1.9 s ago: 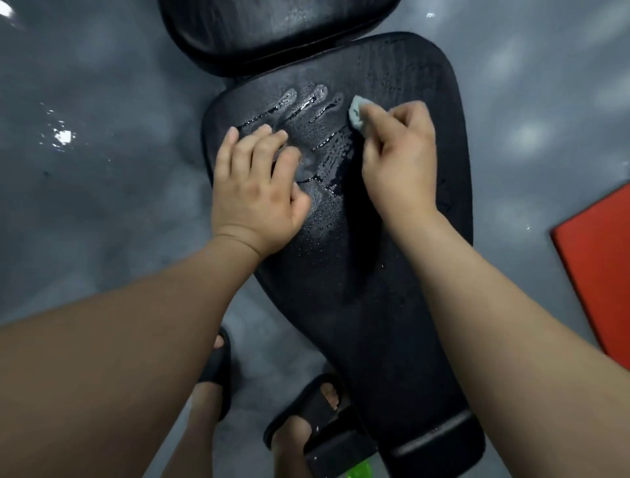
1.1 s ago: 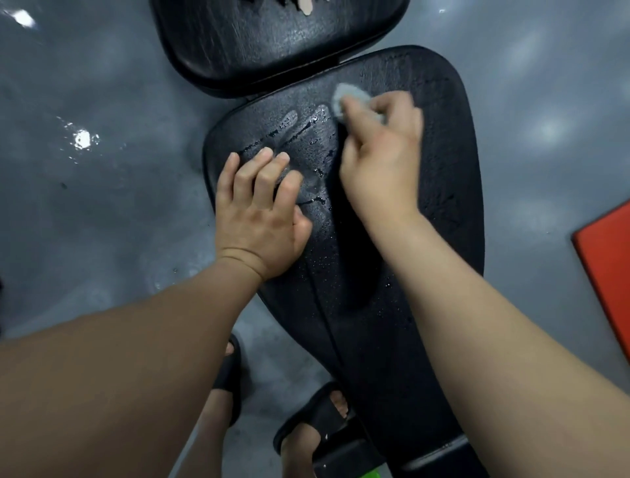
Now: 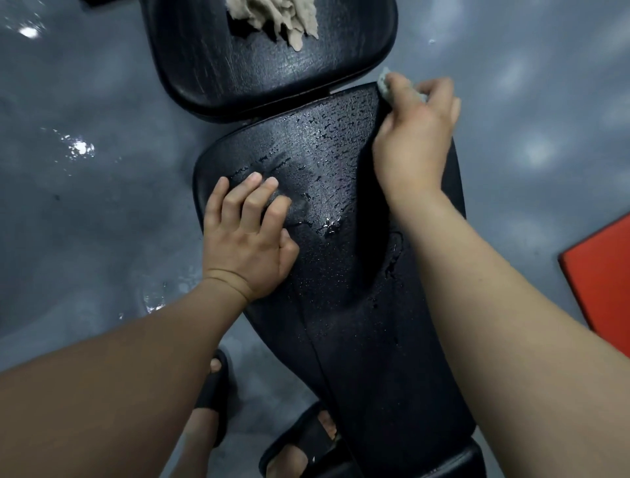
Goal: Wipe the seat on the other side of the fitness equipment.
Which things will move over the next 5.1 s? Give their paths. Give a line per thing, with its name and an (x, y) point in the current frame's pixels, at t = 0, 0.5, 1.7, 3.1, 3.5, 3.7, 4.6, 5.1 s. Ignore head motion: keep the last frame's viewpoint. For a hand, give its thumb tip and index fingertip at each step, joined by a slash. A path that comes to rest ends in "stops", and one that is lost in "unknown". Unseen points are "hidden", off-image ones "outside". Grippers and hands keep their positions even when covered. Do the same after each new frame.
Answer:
small light blue cleaning wipe: (389, 87) (401, 93) (356, 131) (277, 176) (260, 134) (239, 203) (208, 211) (236, 192)
left hand: (282, 225)/(277, 194) (280, 222)/(276, 193) (281, 227)/(277, 197) (270, 239)/(250, 209) (268, 235)/(187, 201) stops
right hand: (402, 115)/(387, 81) (407, 125)/(394, 91) (374, 148)/(358, 127) (294, 186)/(272, 174) (276, 141)/(256, 125) (261, 209)/(236, 202) (227, 210)/(203, 215) (251, 190)/(229, 190)

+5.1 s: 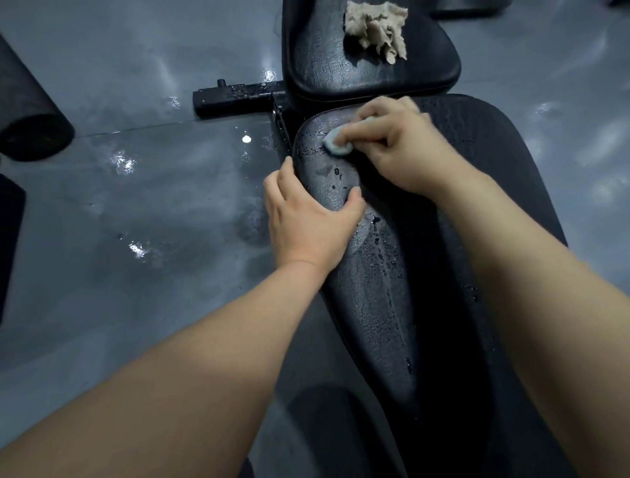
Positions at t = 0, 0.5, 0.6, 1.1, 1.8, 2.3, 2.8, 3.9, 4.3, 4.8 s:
small light blue cleaning wipe: (338, 141) (365, 178) (371, 192) (340, 168) (325, 214) (311, 195) (340, 268) hidden hidden (322, 275)
left hand: (356, 188)/(288, 158) (352, 184)/(294, 161) (319, 157)/(293, 160) (306, 111)/(298, 135) (311, 108)/(303, 136) (306, 111)/(301, 137) (309, 109)/(295, 136) (318, 131)/(299, 135) (316, 131)/(297, 135) (311, 134)/(293, 142)
right hand: (351, 140)/(332, 138) (383, 189)/(359, 179) (388, 203)/(364, 192) (362, 176)/(334, 169) (352, 212)/(315, 216) (334, 197)/(298, 196) (364, 261)/(324, 275) (332, 349)/(339, 341) (336, 347)/(332, 342) (345, 285)/(322, 275)

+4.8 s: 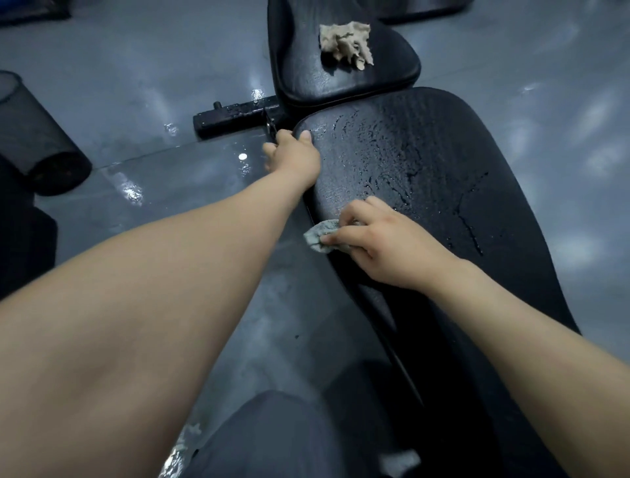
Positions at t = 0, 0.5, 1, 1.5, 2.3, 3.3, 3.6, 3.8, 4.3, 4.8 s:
small light blue cleaning wipe: (325, 237) (393, 165) (372, 175) (389, 170) (454, 160) (466, 157) (481, 167) (510, 175) (503, 189) (469, 189)
left hand: (303, 132)/(290, 142) (298, 134)/(290, 141) (319, 144)/(308, 128) (340, 154)/(335, 139) (340, 153)/(334, 140) (341, 153)/(334, 144) (342, 155)/(334, 145) (346, 159)/(338, 139) (350, 164)/(338, 139) (351, 163)/(338, 137)
right hand: (344, 242)/(325, 238) (395, 174)/(394, 161) (364, 180)/(382, 172) (393, 170)/(396, 155) (457, 172)/(453, 154) (467, 179)/(461, 176) (497, 184)/(481, 166) (522, 204)/(510, 166) (516, 205)/(501, 190) (469, 202)/(457, 194)

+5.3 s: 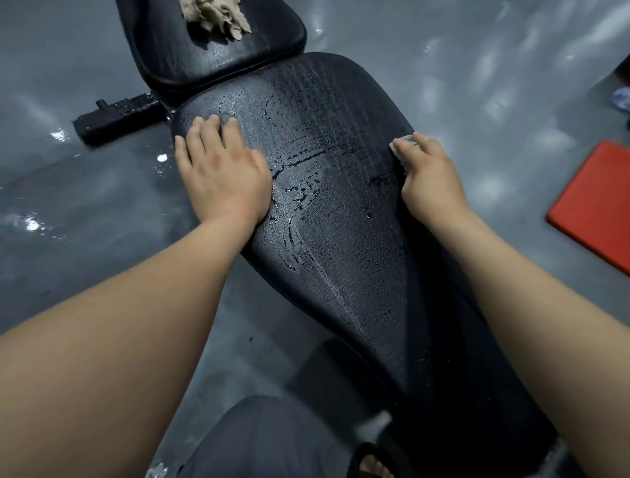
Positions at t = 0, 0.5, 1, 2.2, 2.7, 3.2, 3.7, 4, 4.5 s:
small light blue cleaning wipe: (402, 149) (425, 188) (363, 173) (334, 170) (315, 208) (316, 225) (309, 242) (306, 272) (298, 264)
left hand: (245, 149)/(227, 125) (245, 149)/(226, 124) (245, 152)/(229, 127) (245, 151)/(229, 128) (244, 151)/(229, 130) (251, 163)/(239, 134) stops
right hand: (402, 163)/(392, 147) (429, 195)/(420, 171) (370, 178)/(352, 167) (333, 194)/(314, 183) (336, 215)/(307, 195) (316, 245)/(307, 207) (301, 247)/(309, 225) (298, 268)/(304, 253) (302, 271)/(281, 254)

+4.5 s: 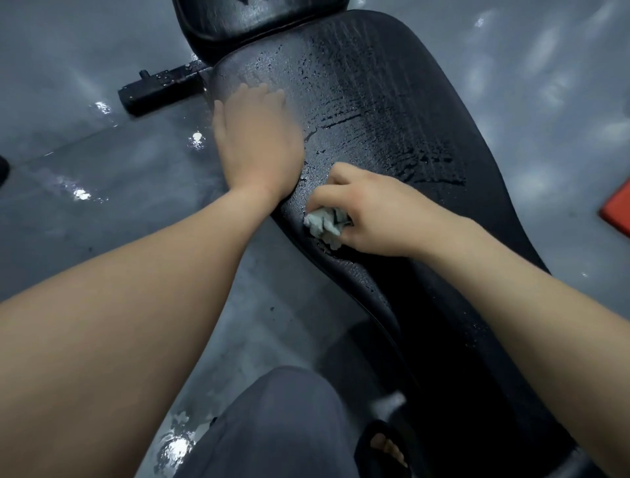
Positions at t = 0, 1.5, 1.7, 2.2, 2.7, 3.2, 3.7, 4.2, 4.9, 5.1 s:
small light blue cleaning wipe: (326, 225) (368, 197) (378, 185) (375, 232) (369, 293) (363, 281) (417, 180) (452, 166) (415, 100) (421, 96)
left hand: (282, 123)/(275, 95) (313, 155)/(305, 127) (314, 155)/(305, 127) (312, 157)/(308, 136) (326, 177)/(328, 150) (326, 176)/(326, 152) (359, 174)/(363, 149) (364, 176)/(363, 148) stops
right hand: (329, 232)/(309, 214) (372, 202)/(357, 179) (377, 190)/(381, 172) (367, 250)/(359, 215) (378, 300)/(368, 282) (369, 278)/(344, 269) (428, 180)/(436, 169) (457, 169)/(458, 148) (417, 107)/(411, 106) (426, 89)/(420, 87)

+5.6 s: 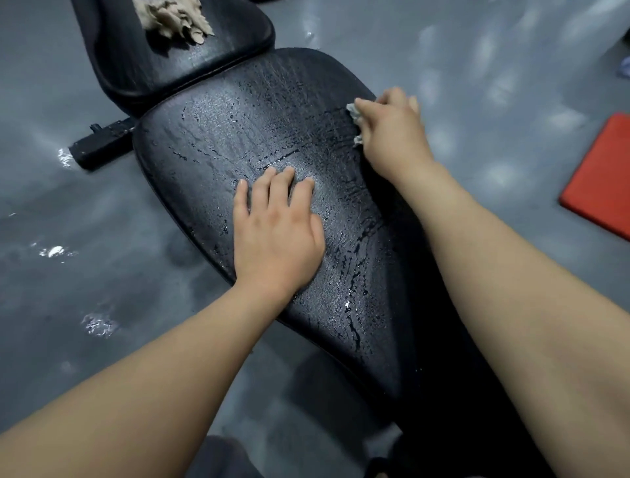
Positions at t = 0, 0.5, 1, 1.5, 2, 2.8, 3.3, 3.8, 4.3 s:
small light blue cleaning wipe: (355, 120) (423, 170) (425, 173) (444, 225) (421, 217) (417, 225) (376, 260) (362, 291) (395, 290)
right hand: (356, 117)/(352, 113) (421, 173)/(423, 154) (431, 173)/(432, 169) (455, 242)/(451, 215) (435, 230)/(420, 210) (419, 232)/(418, 228) (380, 267)/(372, 261) (370, 299)/(360, 294) (396, 306)/(386, 283)

